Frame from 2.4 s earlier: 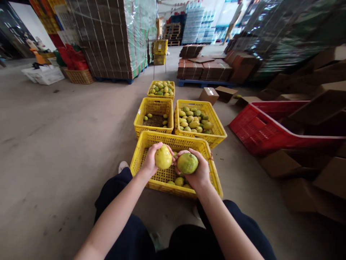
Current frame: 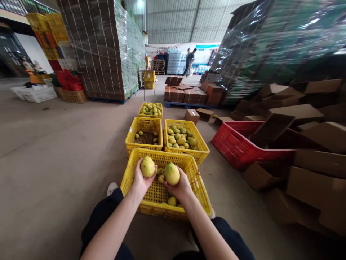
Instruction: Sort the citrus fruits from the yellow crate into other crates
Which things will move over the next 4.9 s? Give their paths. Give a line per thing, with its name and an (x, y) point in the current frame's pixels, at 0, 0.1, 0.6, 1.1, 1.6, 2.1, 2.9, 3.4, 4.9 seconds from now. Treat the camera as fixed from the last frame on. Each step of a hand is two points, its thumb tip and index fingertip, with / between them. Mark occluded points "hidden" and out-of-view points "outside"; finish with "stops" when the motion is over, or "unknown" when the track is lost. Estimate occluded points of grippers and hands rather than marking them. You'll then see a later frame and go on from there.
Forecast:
large yellow lemon: (148, 167) (150, 168) (152, 168) (149, 163) (151, 168) (152, 174) (155, 179) (150, 163) (144, 168)
green lemon: (172, 174) (172, 175) (175, 174) (175, 175) (176, 176) (175, 178) (178, 177) (174, 168) (156, 192)
left hand: (144, 159)/(148, 160) (146, 161)/(149, 159) (147, 160)/(152, 159) (146, 159)/(154, 155) (147, 157)/(151, 154) (151, 159)/(155, 165) (155, 165)/(162, 172) (146, 156)/(151, 149) (141, 161)/(143, 155)
right hand: (173, 167)/(169, 166) (173, 168)/(170, 168) (176, 169)/(172, 167) (176, 169)/(174, 168) (175, 165)/(171, 167) (175, 165)/(168, 170) (176, 164)/(172, 168) (177, 162)/(170, 160) (159, 180)/(159, 182)

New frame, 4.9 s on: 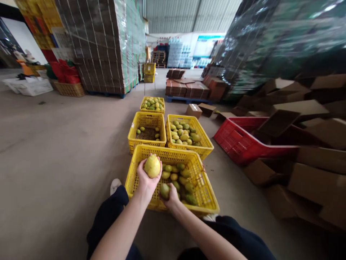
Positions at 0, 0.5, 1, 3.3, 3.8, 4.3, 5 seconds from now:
large yellow lemon: (152, 166) (149, 162) (156, 175) hidden hidden hidden hidden
green lemon: (165, 191) (156, 158) (148, 132) hidden hidden hidden hidden
small light green lemon: hidden hidden hidden (152, 176) (152, 176) (154, 175) (140, 174)
left hand: (149, 159)/(150, 152) (144, 156)/(145, 151) (152, 169)/(154, 167) unknown

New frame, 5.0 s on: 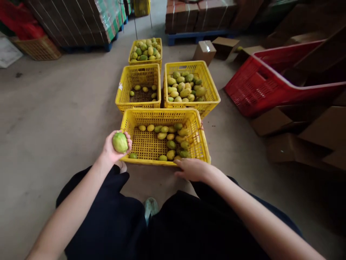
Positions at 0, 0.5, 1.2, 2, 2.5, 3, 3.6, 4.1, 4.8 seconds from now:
small light green lemon: (120, 142) (125, 143) (126, 132) (152, 138) (149, 137) (138, 137) (125, 139) (134, 138) (141, 134)
large yellow-green lemon: (171, 155) (168, 146) (163, 132) (171, 142) (168, 138) (159, 138) (144, 139) (151, 138) (178, 138)
left hand: (122, 131)/(123, 132) (126, 134)/(128, 133) (120, 125)/(126, 121) (149, 126)/(158, 131) (149, 122)/(155, 126) (136, 119)/(142, 126) (123, 120)/(129, 128) (133, 121)/(136, 127) (137, 130)/(150, 129)
right hand: (174, 172)/(173, 164) (161, 152)/(162, 149) (160, 137)/(165, 133) (159, 153)/(168, 132) (167, 134)/(166, 130) (160, 131)/(157, 130) (141, 131)/(140, 130) (148, 130)/(149, 131) (182, 125)/(177, 127)

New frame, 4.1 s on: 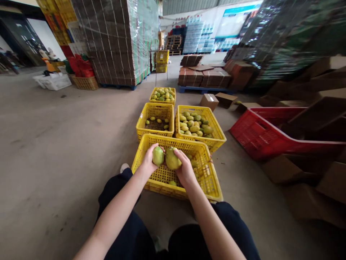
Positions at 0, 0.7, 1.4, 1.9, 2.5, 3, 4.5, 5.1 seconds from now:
small light green lemon: (158, 156) (161, 155) (163, 162) (160, 156) (159, 154) (160, 158) (159, 149) (161, 151)
large yellow-green lemon: (173, 158) (192, 164) (189, 162) (185, 161) (188, 160) (193, 161) (180, 162) (184, 160)
left hand: (159, 143)/(161, 148) (159, 151)/(169, 152) (165, 149)/(168, 149) (158, 145)/(157, 148) (155, 146)/(160, 145) (157, 151)/(162, 149) (158, 144)/(165, 142) (157, 142)/(166, 143)
right hand: (173, 150)/(172, 152) (197, 154)/(193, 154) (193, 148)/(186, 149) (186, 151)/(185, 152) (191, 153)/(188, 153) (197, 152)/(196, 154) (183, 156)/(178, 156) (187, 151)/(183, 150)

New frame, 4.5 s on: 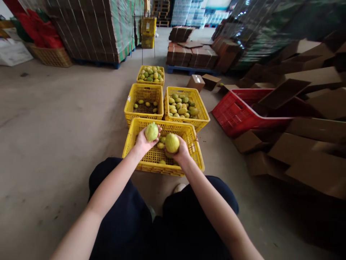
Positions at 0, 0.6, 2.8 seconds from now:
large yellow-green lemon: (172, 143) (177, 141) (172, 154)
left hand: (150, 127)/(158, 124) (149, 125)/(159, 125) (146, 152)/(145, 147)
right hand: (175, 137)/(170, 137) (179, 131)/(176, 131) (181, 138)/(179, 135)

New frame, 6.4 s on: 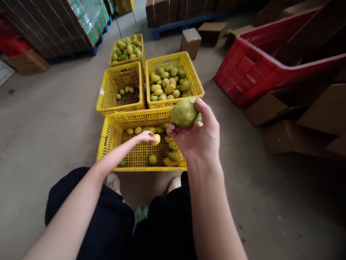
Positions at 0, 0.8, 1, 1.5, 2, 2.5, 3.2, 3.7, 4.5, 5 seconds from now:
small yellow lemon: hidden (108, 134) (97, 137) (98, 143) (92, 148) (80, 157) (99, 137) (98, 137) (80, 145) (84, 141)
bumpy dark green lemon: (185, 113) (128, 135) (121, 138) (117, 139) (113, 138) (99, 149) (120, 137) (122, 137) (104, 141) (108, 140)
right hand: (196, 99)/(180, 103) (124, 123)/(125, 126) (121, 125)/(116, 129) (119, 132)/(114, 127) (115, 136)/(111, 128) (101, 153)/(94, 139) (123, 126)/(111, 134) (124, 126)/(116, 133) (109, 142)/(103, 129) (108, 123)/(106, 132)

